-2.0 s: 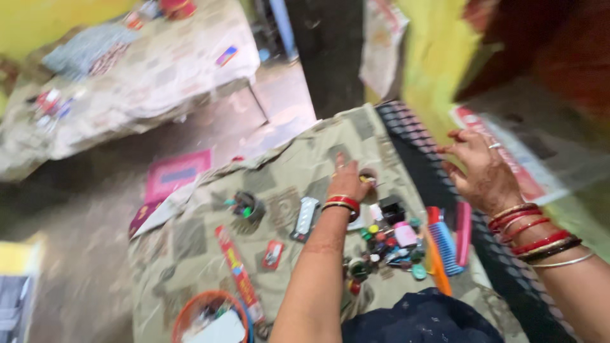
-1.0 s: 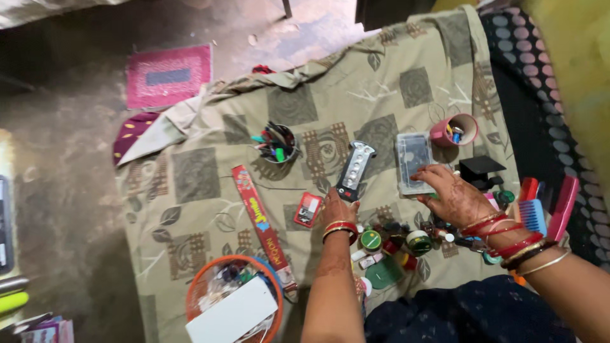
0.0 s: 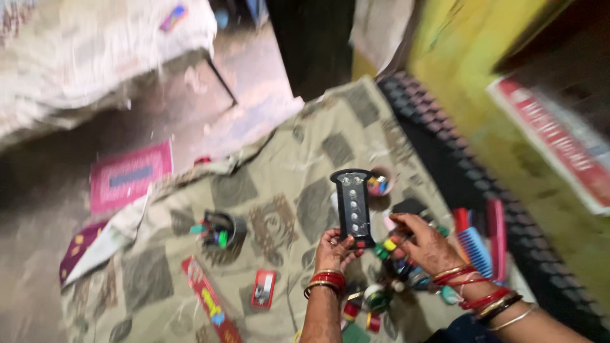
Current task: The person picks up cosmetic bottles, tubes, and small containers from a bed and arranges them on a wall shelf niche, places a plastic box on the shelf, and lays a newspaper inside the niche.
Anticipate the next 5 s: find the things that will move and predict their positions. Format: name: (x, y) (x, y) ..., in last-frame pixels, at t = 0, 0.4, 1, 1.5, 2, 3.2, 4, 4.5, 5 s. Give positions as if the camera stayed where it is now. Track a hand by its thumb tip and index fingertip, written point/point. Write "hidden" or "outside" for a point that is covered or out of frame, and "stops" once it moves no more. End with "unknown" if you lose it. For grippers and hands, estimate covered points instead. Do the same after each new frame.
black LED torch: (354, 208) outside hidden hidden hidden hidden hidden hidden hidden
left hand: (351, 237)/(340, 229) (557, 147)/(538, 118) unknown
right hand: (392, 239)/(392, 217) outside unknown

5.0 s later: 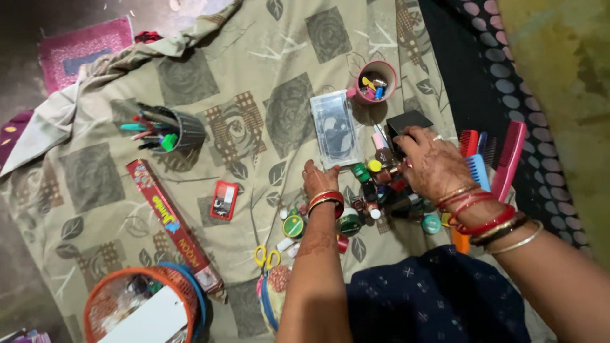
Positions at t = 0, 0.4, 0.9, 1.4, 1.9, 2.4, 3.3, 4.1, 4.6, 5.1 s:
clear plastic box: (335, 129) (340, 128) (343, 125) (468, 61) hidden hidden hidden hidden hidden hidden
left hand: (338, 167)/(310, 162) (350, 160)/(322, 159) (348, 153)/(335, 153) (351, 105)/(339, 80) outside unknown
right hand: (402, 169)/(400, 140) (417, 184)/(415, 157) (415, 178)/(416, 153) (462, 102)/(486, 23) unknown

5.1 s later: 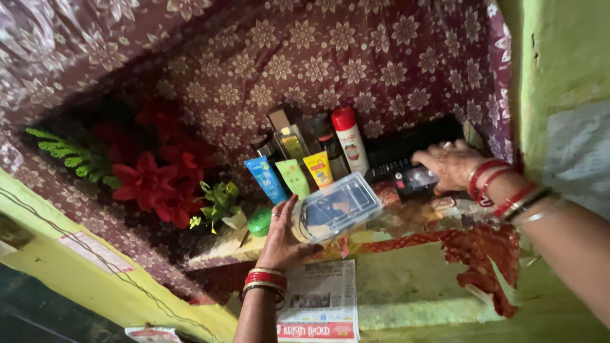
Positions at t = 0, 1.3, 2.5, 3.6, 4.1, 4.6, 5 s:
black LED torch: (429, 177) (433, 169) (456, 159) stops
clear plastic box: (335, 208) (437, 188) (463, 180) stops
left hand: (321, 249)/(295, 194) (420, 207)/(397, 196) (413, 201)/(379, 173) outside outside outside outside
right hand: (434, 194)/(418, 162) (442, 192)/(428, 158) (409, 209)/(388, 178) outside outside outside outside

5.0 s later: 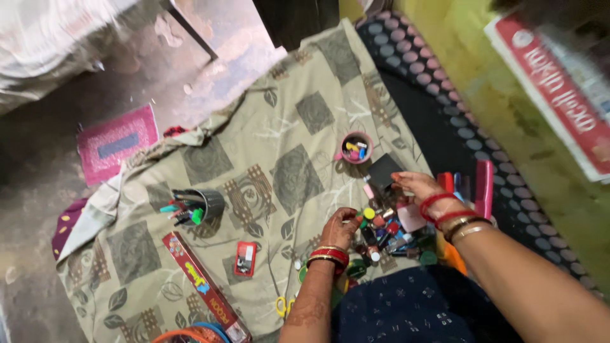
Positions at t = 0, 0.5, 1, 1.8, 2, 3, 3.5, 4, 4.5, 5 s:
black phone stand: (384, 175) (366, 85) hidden hidden hidden hidden hidden hidden hidden hidden
left hand: (358, 220)/(353, 211) (349, 103)/(337, 91) outside unknown
right hand: (392, 172)/(385, 170) (390, 186)/(376, 142) unknown

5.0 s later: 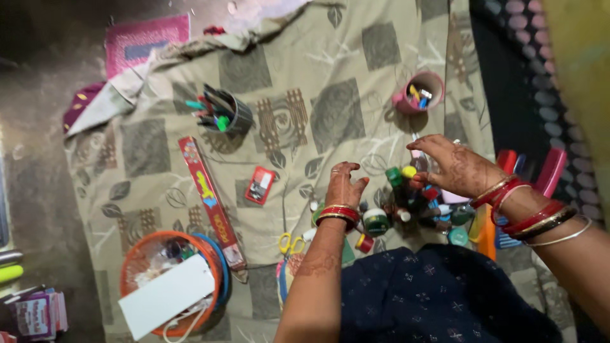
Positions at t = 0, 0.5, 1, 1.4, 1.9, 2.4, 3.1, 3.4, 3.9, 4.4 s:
long red book cover box: (212, 205) (212, 205) (212, 205) (212, 205) (212, 205) (212, 205) (212, 205) (212, 205) (206, 192) (208, 179)
patterned cloth pouch: (289, 276) (289, 276) (302, 258) (297, 262) (278, 272) (270, 286) stops
left hand: (366, 180)/(357, 166) (325, 201)/(322, 203) (311, 240)/(292, 229) (302, 251)/(288, 238) (273, 244)/(265, 239) (276, 241)/(264, 230) (306, 188)/(285, 172) (292, 158)/(262, 141) (236, 191)/(202, 195) (222, 173)/(216, 170)
right hand: (418, 178)/(411, 146) (419, 224)/(416, 194) (409, 241)/(401, 212) (407, 243)/(397, 216) (373, 250)/(362, 223) (372, 241)/(362, 209) (400, 209)/(393, 181) (387, 181)/(381, 155) (386, 173)/(383, 150) (362, 186)/(360, 164)

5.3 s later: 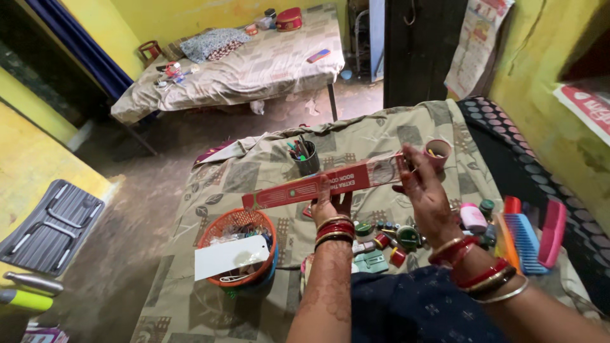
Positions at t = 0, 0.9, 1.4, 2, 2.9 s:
long red book cover box: (324, 184) (449, 166) outside outside outside
left hand: (323, 178)/(320, 177) (475, 168)/(448, 159) outside outside outside
right hand: (407, 173)/(406, 148) (568, 183)/(560, 176) outside outside outside

